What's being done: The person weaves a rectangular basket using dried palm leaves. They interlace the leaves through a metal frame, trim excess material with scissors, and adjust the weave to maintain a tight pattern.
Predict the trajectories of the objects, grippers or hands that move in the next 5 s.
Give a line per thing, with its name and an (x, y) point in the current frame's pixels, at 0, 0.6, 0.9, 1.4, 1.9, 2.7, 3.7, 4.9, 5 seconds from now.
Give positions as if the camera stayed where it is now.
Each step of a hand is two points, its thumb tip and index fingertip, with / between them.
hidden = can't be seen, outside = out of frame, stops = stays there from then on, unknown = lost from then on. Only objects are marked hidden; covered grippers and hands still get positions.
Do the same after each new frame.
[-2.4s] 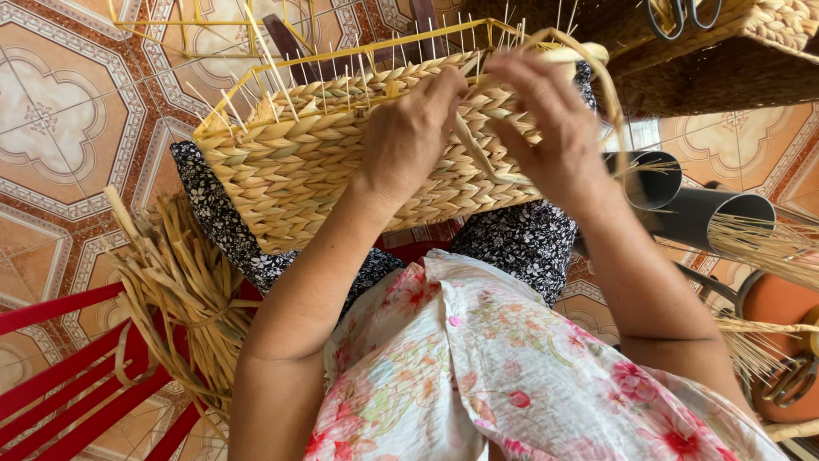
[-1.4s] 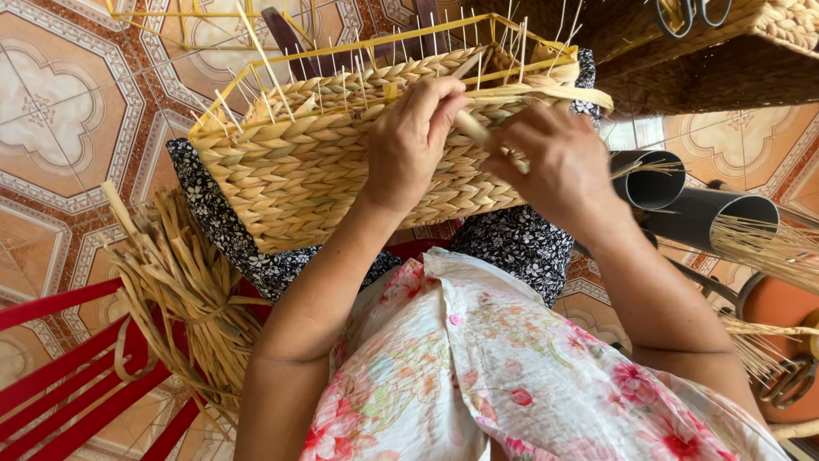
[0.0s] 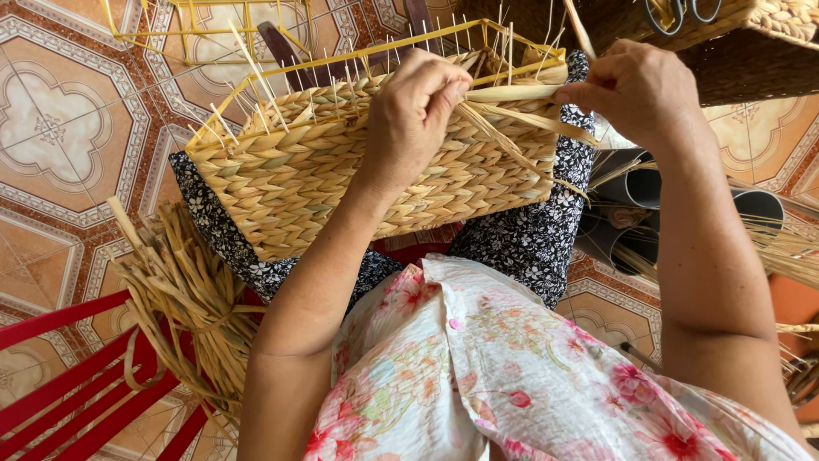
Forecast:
woven basket on yellow metal frame: (374, 147) (369, 150) (364, 155) (360, 154) (358, 157) (366, 148) (362, 151) (355, 153) (351, 153)
dried palm leaf weaving strands: (512, 100) (515, 111) (501, 83) (493, 89) (499, 96) (511, 96) (506, 85) (514, 95) (510, 92)
left hand: (462, 78)/(459, 80) (480, 105)/(482, 93) (470, 86)/(461, 93) (467, 86)/(463, 88) (474, 83)/(463, 88) (473, 81)/(472, 80) (470, 77)/(468, 84) (489, 75)/(484, 62) (480, 66)/(473, 59)
right hand: (566, 93)/(595, 88) (538, 113)/(548, 110) (492, 105)/(502, 97) (492, 112)/(499, 118) (488, 142)/(484, 139) (562, 88)/(563, 85) (504, 74)/(504, 74) (524, 128)/(542, 114) (523, 130)/(539, 108)

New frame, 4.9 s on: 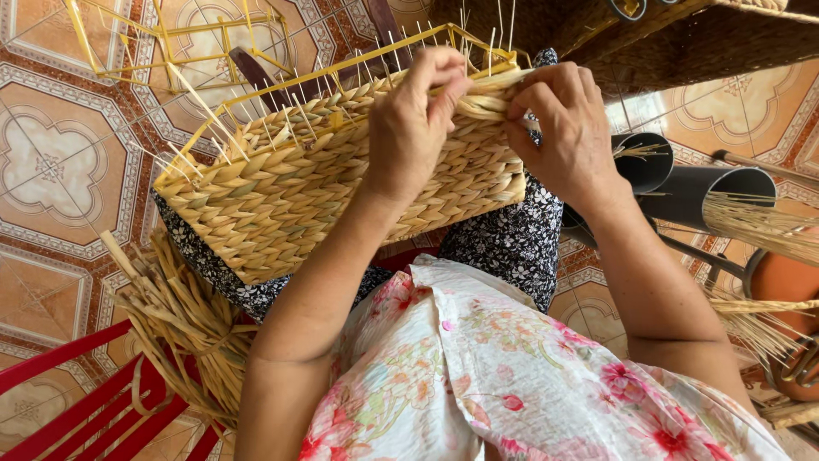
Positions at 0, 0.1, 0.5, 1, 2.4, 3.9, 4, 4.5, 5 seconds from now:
dried palm leaf weaving strands: (493, 92) (489, 89) (499, 99) (504, 67) (501, 91) (518, 88) (519, 94) (514, 98) (527, 91)
left hand: (465, 74)/(459, 61) (455, 66)/(448, 59) (460, 92)/(470, 84) (464, 74)/(459, 78) (480, 77)/(480, 74) (484, 96)/(483, 87) (483, 101)/(483, 93) (482, 112)/(487, 100) (477, 109)/(480, 91)
right hand: (508, 124)/(523, 109) (506, 126)/(520, 103) (534, 105)/(537, 88) (521, 78)/(526, 36) (506, 97)/(513, 58) (570, 90)/(575, 89) (568, 97)/(572, 96) (535, 97)/(540, 93) (512, 59)/(505, 58)

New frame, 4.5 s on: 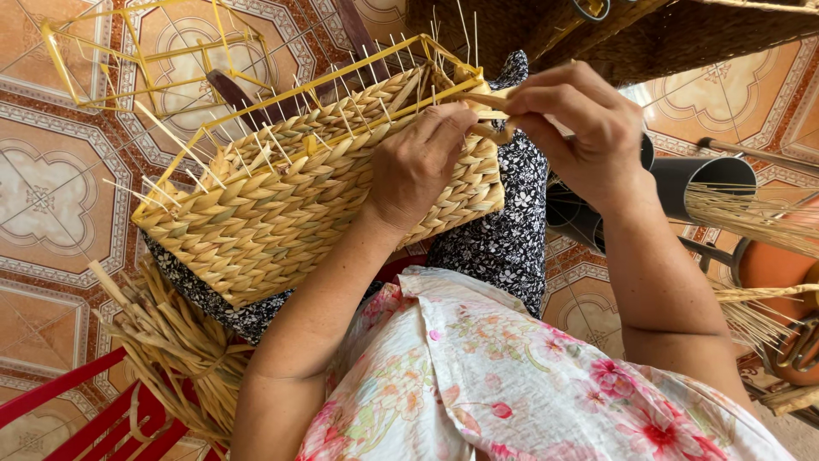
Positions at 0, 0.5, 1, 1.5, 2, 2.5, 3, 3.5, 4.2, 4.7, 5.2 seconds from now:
woven basket on yellow metal frame: (320, 175) (320, 178) (322, 179) (327, 178) (326, 176) (324, 177) (317, 180) (321, 175) (389, 152) (367, 199) (312, 242)
dried palm leaf weaving strands: (493, 109) (506, 101) (501, 113) (504, 119) (496, 104) (505, 94) (489, 90) (488, 55) (343, 74) (342, 274) (332, 299)
left hand: (463, 124)/(467, 112) (459, 121)/(461, 104) (458, 126)/(463, 114) (472, 135)/(463, 128) (482, 131)/(461, 112) (458, 85)/outside (454, 78)/(456, 26) (480, 56)/(472, 39) (237, 139)/(216, 115) (272, 265)/(251, 254) (257, 272)/(241, 274)
right hand: (513, 107)/(516, 104) (490, 71)/(483, 70) (484, 85)/(475, 84) (486, 79)/(479, 86) (515, 74)/(511, 74) (607, 32)/(606, 31) (494, 118)/(505, 100) (478, 59)/(474, 57) (553, 124)/(524, 78) (482, 235)/(493, 199) (515, 339)/(493, 332)

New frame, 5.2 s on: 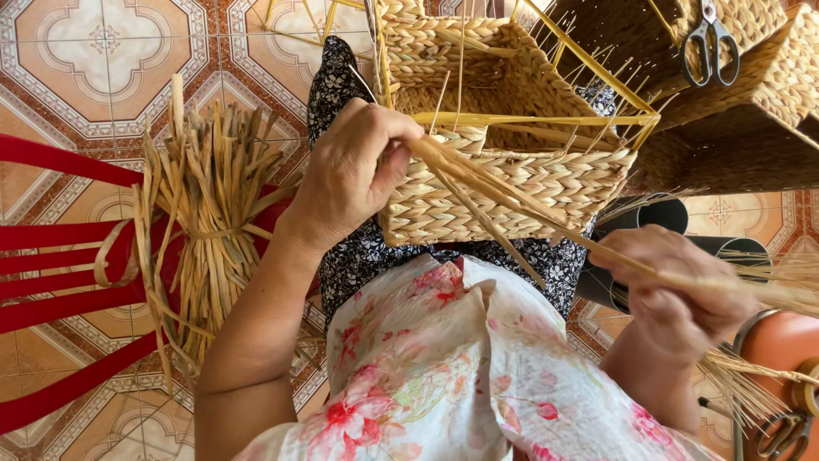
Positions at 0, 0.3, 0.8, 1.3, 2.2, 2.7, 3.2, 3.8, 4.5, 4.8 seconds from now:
grey-handled scissors: (709, 45) (709, 45) (709, 45) (709, 45) (709, 45) (709, 45) (709, 45) (709, 45) (709, 45) (724, 38)
dried palm leaf weaving strands: (493, 190) (491, 163) (468, 145) (459, 141) (501, 139) (473, 151) (462, 170) (484, 186) (476, 176) (481, 192)
short dried palm leaf piece: hidden hidden hidden hidden hidden hidden hidden (510, 227) (516, 191) (533, 200)
left hand: (417, 143)/(414, 134) (411, 125)/(413, 117) (432, 129)/(422, 121) (431, 127)/(435, 120) (436, 126)/(426, 124) (448, 120)/(448, 120) (449, 113)/(446, 105) (438, 117)/(435, 118) (432, 106)/(428, 115) (436, 117)/(434, 112)
right hand: (661, 280)/(641, 267) (507, 163)/(494, 152) (454, 182)/(454, 172) (477, 145)/(482, 137) (444, 176)/(440, 165) (499, 150)/(521, 147) (475, 232)/(480, 212) (617, 269)/(605, 261) (775, 38)/(752, 44) (732, 33)/(751, 10)

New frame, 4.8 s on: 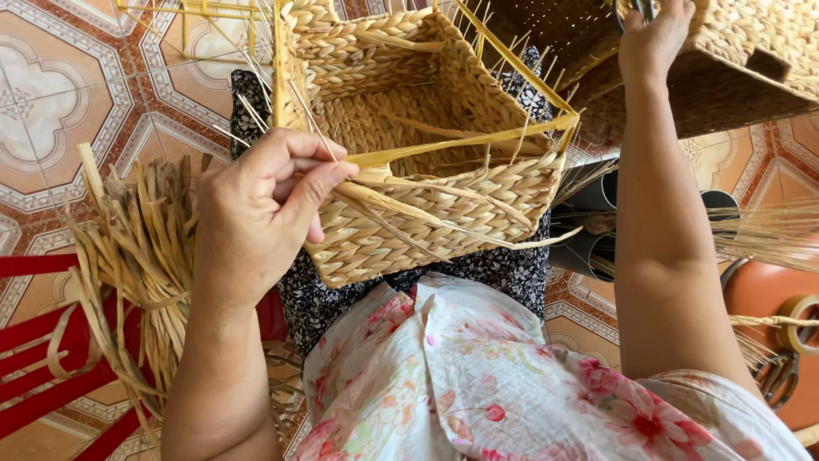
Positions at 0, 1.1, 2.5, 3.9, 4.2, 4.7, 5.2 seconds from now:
grey-handled scissors: (636, 10) (570, 179) (621, 116) (580, 47) stops
dried palm leaf weaving strands: (422, 207) (394, 188) (408, 179) (399, 198) (381, 214) (434, 159) (419, 192)
short dried palm leaf piece: (454, 228) (366, 249) (16, 341) hidden hidden hidden hidden
left hand: (340, 162)/(336, 156) (359, 211)/(343, 197) (32, 267)/(41, 258) (375, 186)/(359, 151) (373, 156)/(360, 154) (394, 183)/(381, 168) (383, 195)/(390, 184)
right hand: (642, 5)/outside (571, 189)/(603, 127) (616, 97)/(635, 70) (420, 239)/(426, 205) (411, 251)/(412, 240) (485, 135)/(487, 128) (447, 179)/(440, 182)

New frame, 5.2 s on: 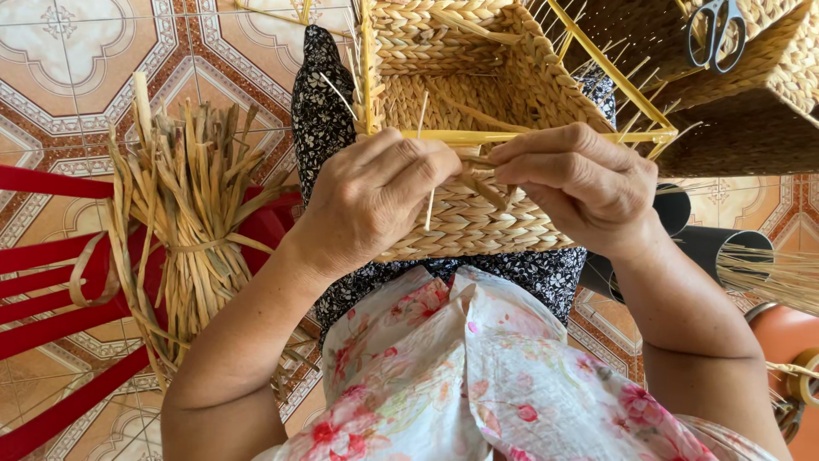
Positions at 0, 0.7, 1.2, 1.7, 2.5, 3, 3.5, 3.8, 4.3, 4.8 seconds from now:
dried palm leaf weaving strands: (479, 173) (475, 181) (491, 177) (479, 143) (493, 173) (489, 173) (484, 178) (487, 166) (476, 162) (460, 160)
left hand: (441, 171)/(454, 159) (442, 187)/(457, 173) (444, 183)/(454, 175) (456, 192)/(455, 166) (473, 136)/(462, 110) (448, 149)/(440, 132) (451, 155)/(435, 132) (449, 144)/(436, 128) (444, 149)/(434, 131) (438, 129)/(447, 121)
right hand: (512, 164)/(508, 165) (495, 188)/(491, 178) (489, 120)/(462, 109) (488, 76)/(491, 75) (522, 161)/(509, 123) (508, 163)/(512, 149) (543, 176)/(517, 118) (551, 156)/(536, 134) (490, 150)/(507, 152) (472, 151)/(496, 162)

